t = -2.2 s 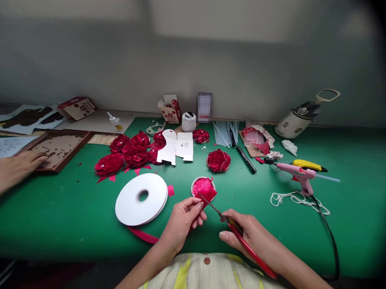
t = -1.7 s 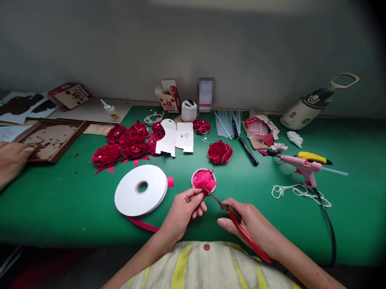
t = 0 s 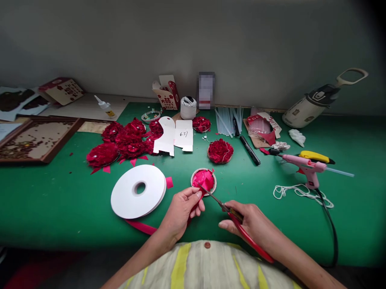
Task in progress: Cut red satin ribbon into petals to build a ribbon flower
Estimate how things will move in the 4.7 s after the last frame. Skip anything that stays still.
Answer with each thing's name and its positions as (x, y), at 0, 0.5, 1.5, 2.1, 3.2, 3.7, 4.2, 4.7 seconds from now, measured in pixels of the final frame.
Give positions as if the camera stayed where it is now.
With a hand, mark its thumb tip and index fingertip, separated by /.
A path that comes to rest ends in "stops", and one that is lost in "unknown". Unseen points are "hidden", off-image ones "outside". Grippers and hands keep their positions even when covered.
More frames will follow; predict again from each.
red and yellow handled scissors: (231, 214) (230, 209) (224, 190) (228, 194) (252, 232) (231, 220) (231, 218) (231, 214)
red satin ribbon strip: (199, 195) (196, 196) (203, 209) (207, 209) (197, 206) (198, 205) (198, 203) (198, 199)
left hand: (202, 191)/(206, 198) (198, 194)/(201, 197) (209, 219)/(207, 199) (203, 214)/(204, 226) (205, 196)/(206, 198) (205, 196)/(208, 199) (205, 194)/(208, 196) (205, 189)/(206, 195)
right hand: (220, 223)/(225, 218) (220, 215)/(228, 215) (214, 197)/(214, 183) (220, 205)/(218, 185) (243, 240)/(241, 233) (220, 231)/(221, 221) (220, 228)/(222, 220) (220, 221)/(224, 218)

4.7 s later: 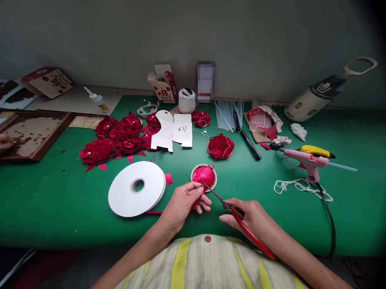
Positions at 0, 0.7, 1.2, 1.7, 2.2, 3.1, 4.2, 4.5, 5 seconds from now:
red and yellow handled scissors: (232, 210) (233, 203) (220, 201) (224, 231) (224, 220) (226, 211) (200, 203) (196, 206) hidden
red satin ribbon strip: (198, 197) (199, 203) (200, 208) (190, 204) (194, 199) (192, 195) (186, 217) (171, 213) (179, 201)
white ribbon spool: (137, 188) (137, 188) (137, 188) (137, 188) (137, 188) (137, 188) (137, 188) (137, 188) (133, 200)
left hand: (206, 187)/(207, 192) (201, 202)/(205, 191) (197, 211)/(200, 218) (196, 200)/(198, 206) (199, 195)/(203, 201) (198, 189)/(199, 195) (194, 205)/(194, 207) (163, 229)/(168, 222) (109, 226)/(125, 216)
right hand: (221, 218)/(224, 215) (219, 214)/(218, 198) (211, 197)/(211, 186) (214, 236)/(219, 230) (212, 225)/(216, 219) (214, 213)/(222, 217) (194, 206)/(194, 191) (192, 202)/(190, 185) (282, 190)/(286, 160)

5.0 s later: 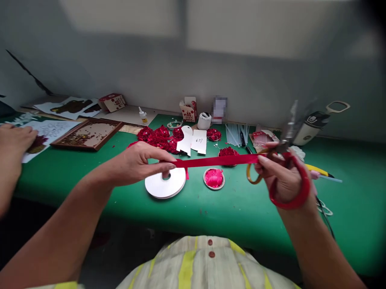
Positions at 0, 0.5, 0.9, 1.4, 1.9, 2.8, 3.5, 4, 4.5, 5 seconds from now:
red and yellow handled scissors: (283, 153) (255, 184) (232, 174) (255, 189) (252, 192) stops
red satin ribbon strip: (208, 161) (209, 228) (202, 210) (199, 185) (195, 191) (185, 188) (196, 183) (204, 188) (209, 185) (209, 185)
small red ribbon piece: (187, 174) (187, 174) (187, 174) (187, 174) (187, 174) (187, 174) (218, 172) hidden hidden hidden
left hand: (174, 167)/(177, 168) (168, 232)/(177, 229) (222, 191)/(225, 193) (203, 183)/(204, 186) (194, 191)/(195, 196) (184, 187)/(185, 193) (198, 181)/(199, 186) (212, 175)/(212, 179) (219, 171)/(216, 175) (217, 171)/(215, 175)
right hand: (263, 159)/(266, 147) (244, 192)/(240, 181) (223, 184)/(220, 174) (251, 192)/(254, 186) (199, 172)/(197, 168) (187, 174)/(189, 175) (220, 173)/(217, 172) (245, 185)/(241, 185) (261, 202)/(261, 197) (260, 204)/(254, 189)

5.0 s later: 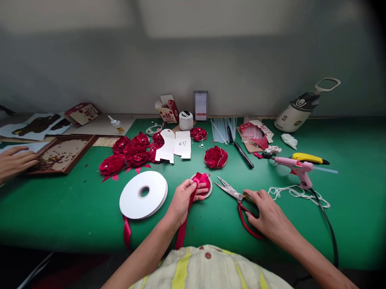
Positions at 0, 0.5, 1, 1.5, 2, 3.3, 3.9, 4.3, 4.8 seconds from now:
red and yellow handled scissors: (242, 199) (232, 191) (230, 190) (238, 197) (232, 204) (229, 201) (234, 206) (228, 209) (226, 212)
red satin ribbon strip: (191, 200) (191, 197) (193, 198) (192, 198) (194, 197) (191, 199) (192, 204) (190, 209) (189, 209)
left hand: (200, 182)/(198, 186) (199, 183)/(198, 186) (200, 184)/(200, 188) (198, 183)/(198, 187) (200, 185)/(203, 187) (198, 186)/(197, 193) (199, 194)/(201, 193) (199, 193)/(201, 195) (198, 192)/(201, 197)
right hand: (251, 210)/(244, 193) (239, 202)/(231, 185) (239, 200)/(229, 185) (235, 206)/(231, 193) (227, 213)/(225, 208) (225, 207)/(223, 204) (240, 216)/(225, 205) (230, 215)/(220, 209) (227, 217)/(217, 210)

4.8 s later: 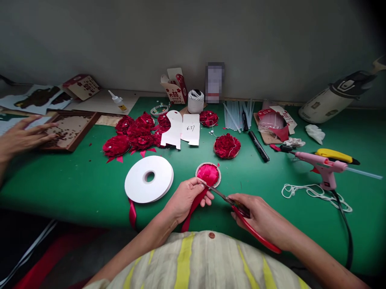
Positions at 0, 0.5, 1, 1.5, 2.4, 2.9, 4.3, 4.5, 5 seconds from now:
red and yellow handled scissors: (236, 207) (236, 208) (236, 206) (239, 203) (218, 200) (222, 192) (232, 206) (233, 205) (228, 193)
red satin ribbon strip: (197, 201) (197, 202) (197, 201) (199, 194) (197, 226) (195, 204) (195, 194) (196, 192) (202, 203)
left hand: (206, 183)/(209, 188) (207, 187)/(210, 189) (208, 186)/(211, 187) (208, 184)/(206, 185) (208, 207)/(211, 191) (196, 202)/(201, 211) (206, 182)/(207, 190) (207, 181)/(207, 188) (207, 197)/(212, 187)
right hand: (236, 211)/(226, 203) (236, 213)/(226, 203) (228, 213)/(226, 204) (233, 207)/(229, 202) (211, 211)/(205, 191) (214, 200)/(213, 186) (223, 213)/(227, 211) (223, 209)/(228, 211) (221, 203)/(216, 187)

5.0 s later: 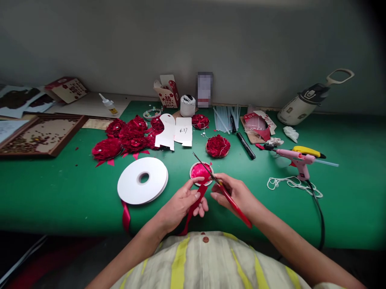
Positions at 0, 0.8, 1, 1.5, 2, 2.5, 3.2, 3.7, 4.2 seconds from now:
red and yellow handled scissors: (221, 187) (235, 205) (227, 202) (227, 200) (227, 198) (235, 213) (233, 209) (231, 201) (231, 201)
red satin ribbon strip: (198, 197) (189, 193) (191, 194) (191, 192) (184, 192) (189, 201) (190, 207) (190, 201) (191, 200)
left hand: (202, 191)/(207, 182) (196, 181)/(199, 188) (199, 181)/(202, 188) (199, 180)/(202, 187) (189, 187)/(192, 190) (193, 192)/(196, 195) (202, 187)/(203, 191) (204, 182)/(204, 186) (205, 181)/(204, 186)
right hand: (215, 196)/(210, 182) (225, 210)/(225, 205) (219, 211)/(220, 206) (217, 208)/(219, 204) (219, 202)/(221, 202) (225, 220)/(225, 215) (224, 217)/(224, 211) (223, 210)/(226, 207) (224, 210)/(224, 203)

